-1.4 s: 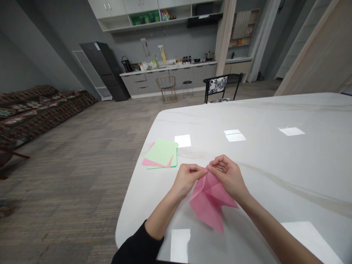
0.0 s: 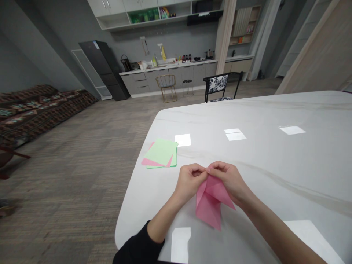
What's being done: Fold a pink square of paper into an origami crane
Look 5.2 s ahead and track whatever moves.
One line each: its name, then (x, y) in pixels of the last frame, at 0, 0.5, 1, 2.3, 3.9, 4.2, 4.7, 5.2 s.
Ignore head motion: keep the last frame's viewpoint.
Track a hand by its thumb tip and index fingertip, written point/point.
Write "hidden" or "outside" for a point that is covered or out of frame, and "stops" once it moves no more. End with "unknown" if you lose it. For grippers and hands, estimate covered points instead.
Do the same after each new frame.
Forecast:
pink origami paper: (212, 198) (211, 198) (214, 195) (214, 194) (204, 174) (204, 177) (208, 180) (208, 184)
left hand: (210, 171)/(210, 176) (210, 170)/(211, 172) (212, 172)/(210, 177) (208, 178)/(215, 175) unknown
right hand: (207, 169)/(209, 171) (210, 165)/(210, 169) (211, 165)/(211, 171) (215, 161)/(219, 169) (208, 168)/(203, 172) (212, 162)/(210, 164) (212, 164)/(213, 167) (212, 164)/(214, 163)

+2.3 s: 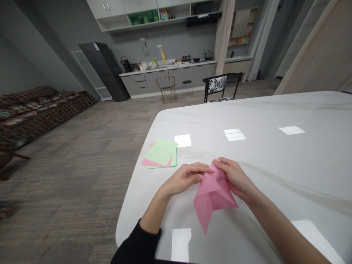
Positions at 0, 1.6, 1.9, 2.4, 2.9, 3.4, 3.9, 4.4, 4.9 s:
pink origami paper: (213, 194) (204, 173) (204, 177) (207, 180) (208, 183) (207, 186) (209, 189) (212, 191) (212, 193)
right hand: (214, 161)/(219, 169) (208, 168)/(202, 172) (211, 162)/(209, 164) (211, 164)/(212, 166) (211, 164)/(213, 163) (210, 164)/(211, 166) (211, 164)/(209, 167) (211, 165)/(210, 171) (208, 167)/(209, 170)

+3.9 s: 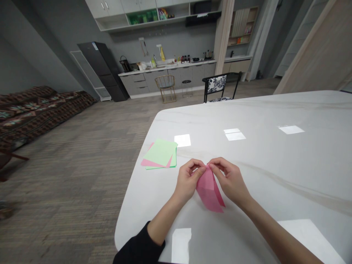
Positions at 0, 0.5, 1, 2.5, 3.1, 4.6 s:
pink origami paper: (210, 190) (212, 192) (212, 194) (212, 195) (208, 184) (202, 180)
left hand: (206, 167)/(205, 168) (204, 166)/(206, 169) (207, 170)/(207, 173) (209, 173)/(209, 177) (200, 166)/(200, 170) (203, 166)/(204, 166)
right hand: (211, 165)/(209, 168) (211, 166)/(210, 171) (208, 167)/(209, 171) (210, 165)/(211, 168) (202, 183)/(199, 182) (212, 164)/(214, 168)

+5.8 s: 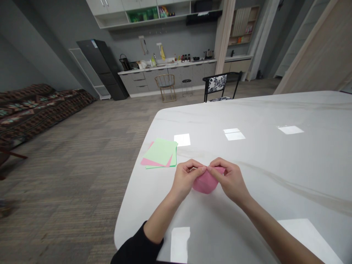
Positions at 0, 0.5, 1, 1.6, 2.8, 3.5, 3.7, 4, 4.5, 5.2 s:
pink origami paper: (206, 181) (207, 177) (207, 182) (209, 165) (209, 178) (210, 173) (212, 178) (208, 176) (202, 176) (202, 176)
left hand: (206, 168)/(206, 171) (201, 164)/(203, 167) (206, 168)/(204, 171) (197, 160)/(197, 164) (203, 170)/(203, 169) (201, 165)/(199, 168) (205, 168)/(204, 171) (201, 164)/(198, 171) (186, 153)/(198, 165) (192, 156)/(201, 159)
right hand: (209, 168)/(211, 173) (217, 159)/(219, 164) (209, 168)/(211, 173) (215, 160)/(212, 157) (214, 165)/(219, 174) (214, 160)/(213, 163) (207, 170)/(209, 163) (211, 163)/(210, 165) (213, 164)/(213, 166) (208, 166)/(203, 163)

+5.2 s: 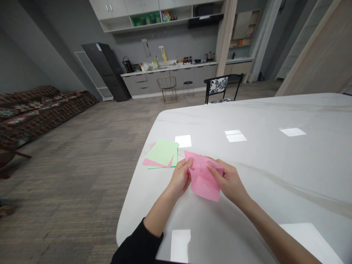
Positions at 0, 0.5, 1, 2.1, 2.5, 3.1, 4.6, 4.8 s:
pink origami paper: (203, 176) (202, 175) (201, 180) (206, 193) (207, 192) stops
left hand: (194, 156)/(202, 160) (191, 155)/(198, 154) (195, 158)/(197, 157) (204, 164)/(213, 170) (202, 162)/(210, 164) (203, 165)/(204, 171) (205, 170)/(202, 174) (206, 168)/(206, 171)
right hand: (210, 166)/(204, 164) (211, 167)/(203, 160) (208, 171)/(199, 160) (204, 171)/(201, 180) (206, 169)/(207, 181) (206, 171)/(207, 179) (207, 170)/(210, 177) (207, 170)/(211, 178)

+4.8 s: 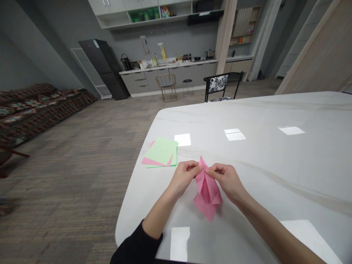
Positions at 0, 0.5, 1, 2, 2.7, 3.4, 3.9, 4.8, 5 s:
left hand: (205, 167)/(205, 170) (205, 166)/(204, 173) (203, 163)/(202, 170) (200, 162)/(198, 167) (203, 166)/(202, 174) (206, 168)/(198, 178) (207, 170)/(198, 180) (206, 170)/(204, 177) (206, 169)/(206, 175)

